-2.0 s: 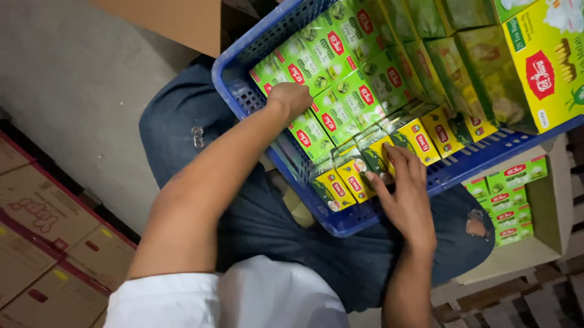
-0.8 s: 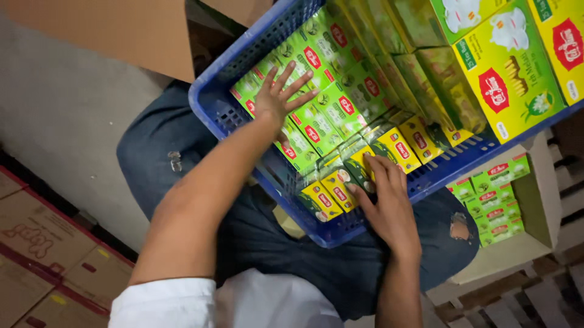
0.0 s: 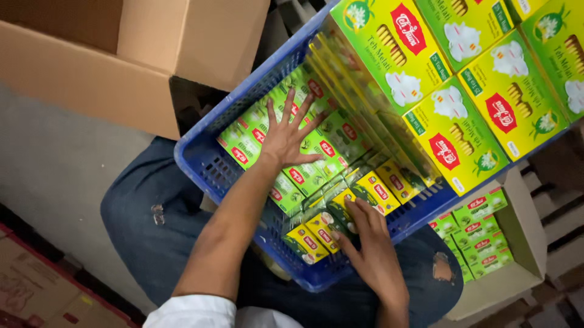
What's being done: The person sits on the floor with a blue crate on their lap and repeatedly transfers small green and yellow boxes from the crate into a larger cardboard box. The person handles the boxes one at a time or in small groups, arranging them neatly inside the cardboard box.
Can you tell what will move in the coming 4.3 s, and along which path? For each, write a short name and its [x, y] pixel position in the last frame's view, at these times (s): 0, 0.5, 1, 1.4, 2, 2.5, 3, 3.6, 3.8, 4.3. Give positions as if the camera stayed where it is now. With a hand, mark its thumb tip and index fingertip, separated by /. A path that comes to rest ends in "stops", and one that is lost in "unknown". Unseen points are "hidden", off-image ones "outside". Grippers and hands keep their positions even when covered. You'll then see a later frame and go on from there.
small green tea box: hidden [483, 208] [483, 208] [483, 208] [497, 210] [486, 211] [496, 237] [468, 275] [393, 260] [314, 171]
left hand: [324, 160]/[326, 113] [323, 137]/[318, 104] [398, 236]/[419, 220] [429, 233]/[454, 222] [433, 230]/[457, 226] [427, 225]/[451, 224] [431, 227]/[451, 225] [404, 274]/[444, 253] [363, 272]/[397, 235] [296, 175]/[316, 152]
right hand: [336, 234]/[344, 201] [336, 237]/[348, 206] [446, 296]/[457, 286] [448, 240]/[461, 240] [471, 207]/[514, 216] [462, 207]/[490, 222] [475, 245]/[516, 247] [443, 290]/[510, 268] [374, 274]/[418, 233] [321, 222]/[354, 183]

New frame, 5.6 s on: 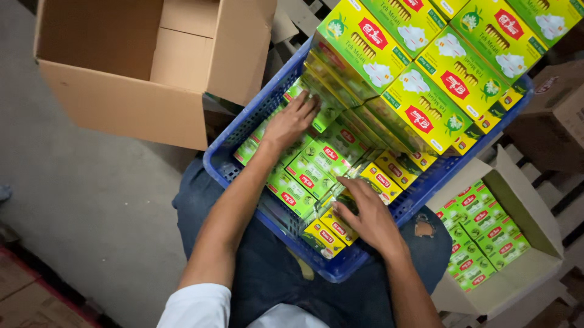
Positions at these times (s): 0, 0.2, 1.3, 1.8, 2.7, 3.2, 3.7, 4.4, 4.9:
small green tea box: [445, 220] [445, 220] [445, 220] [438, 216] [469, 227] [488, 217] [343, 190] [330, 164] [354, 145]
left hand: [306, 114]/[318, 107] [306, 116]/[318, 106] [391, 214]/[417, 205] [424, 210]/[443, 202] [417, 209]/[435, 199] [380, 203]/[397, 198] [329, 202]/[347, 164] [314, 177]/[337, 146] [344, 146]/[359, 133]
right hand: [335, 205]/[337, 179] [336, 204]/[338, 178] [460, 256]/[474, 252] [427, 211]/[458, 214] [447, 236]/[482, 234] [471, 243]/[522, 214] [346, 211]/[360, 171] [363, 178]/[396, 143] [430, 166]/[452, 156]

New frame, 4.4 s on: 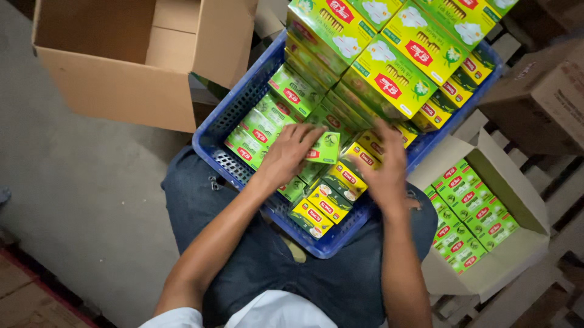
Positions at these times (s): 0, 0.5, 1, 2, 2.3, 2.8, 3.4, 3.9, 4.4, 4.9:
small green tea box: [318, 147] [341, 130] [338, 132] [337, 123] stops
left hand: [305, 161]/[324, 128] [332, 130]/[345, 117] [330, 130]/[338, 126] [333, 139]/[321, 113] [309, 115]/[274, 110] [321, 115]/[278, 101] [326, 120]/[279, 95] [292, 108]/[279, 97] [429, 166]/[445, 154] [456, 168]/[470, 161]
right hand: [348, 156]/[377, 119] [410, 141]/[430, 130] [405, 143]/[425, 129] [393, 150]/[410, 136] [391, 149]/[410, 135] [395, 151]/[418, 135] [388, 150]/[408, 135] [440, 185]/[450, 178] [432, 252]/[440, 246] [446, 225]/[463, 220]

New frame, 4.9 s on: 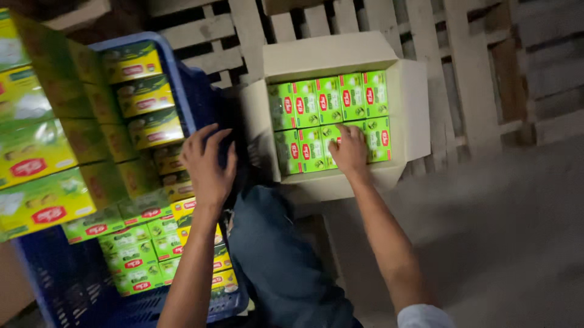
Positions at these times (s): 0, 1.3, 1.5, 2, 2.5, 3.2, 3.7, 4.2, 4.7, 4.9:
small green tea box: [333, 146] [343, 128] [316, 128] [206, 192] [120, 300] [112, 264] [103, 251] stops
left hand: [233, 147]/[229, 133] [228, 161]/[225, 147] [211, 188]/[207, 171] [149, 279]/[129, 264] [143, 308]/[107, 280] [122, 255]/[117, 245] [118, 249]/[112, 235] [116, 249]/[111, 235] [111, 251]/[104, 237] [117, 246]/[108, 231]
right hand: [331, 143]/[337, 125] [334, 137]/[366, 116] [318, 145]/[341, 119] [231, 213]/[220, 163] [143, 311]/[86, 281] [122, 281]/[84, 251] [130, 282]/[98, 255] [126, 289]/[101, 261] [137, 284]/[115, 258] [137, 286]/[117, 258]

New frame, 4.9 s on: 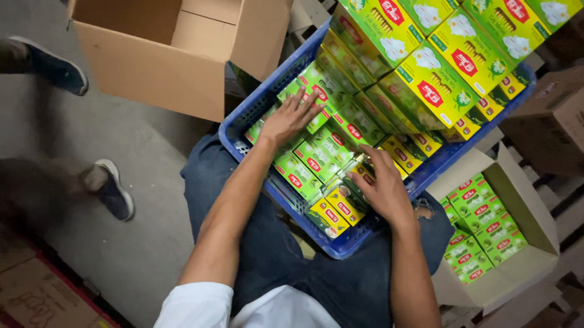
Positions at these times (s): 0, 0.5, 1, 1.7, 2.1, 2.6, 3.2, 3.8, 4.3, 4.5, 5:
small green tea box: [465, 255] [465, 255] [465, 255] [465, 255] [465, 255] [475, 250] [476, 256] [509, 213] [362, 176] [349, 163] [352, 151]
left hand: [304, 116]/[322, 106] [304, 116]/[322, 104] [300, 113]/[321, 103] [376, 178]/[399, 175] [463, 190]/[491, 182] [458, 182]/[479, 178] [455, 188]/[475, 181] [390, 186]/[414, 173] [355, 198]/[371, 152] [339, 186]/[359, 148] [334, 163]/[367, 135]
right hand: [348, 174]/[361, 145] [345, 178]/[355, 148] [354, 177]/[363, 148] [450, 255]/[460, 242] [451, 249]/[473, 260] [463, 242]/[491, 261] [459, 255]/[485, 267] [483, 231]/[545, 220] [361, 200]/[378, 150] [350, 190]/[366, 141] [432, 155]/[482, 137]

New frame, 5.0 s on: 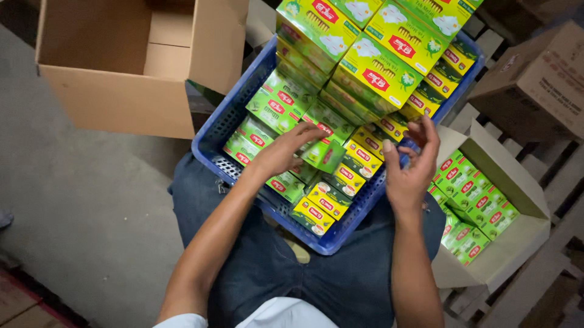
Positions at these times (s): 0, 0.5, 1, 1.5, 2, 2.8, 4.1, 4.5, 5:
small green tea box: [318, 150] [315, 139] [318, 141] [315, 143] [314, 144] stops
left hand: [304, 165]/[328, 133] [309, 149]/[334, 132] [307, 149]/[334, 136] [314, 155]/[336, 139] [303, 158]/[336, 138] [290, 145]/[322, 126] [291, 157]/[318, 127] [315, 140]/[316, 124] [330, 144]/[335, 126]
right hand: [386, 141]/[427, 117] [391, 143]/[424, 121] [388, 145]/[416, 124] [386, 148]/[408, 126] [376, 151]/[398, 128] [363, 155]/[377, 133] [349, 167]/[355, 142] [346, 171]/[351, 145] [363, 186]/[368, 166]

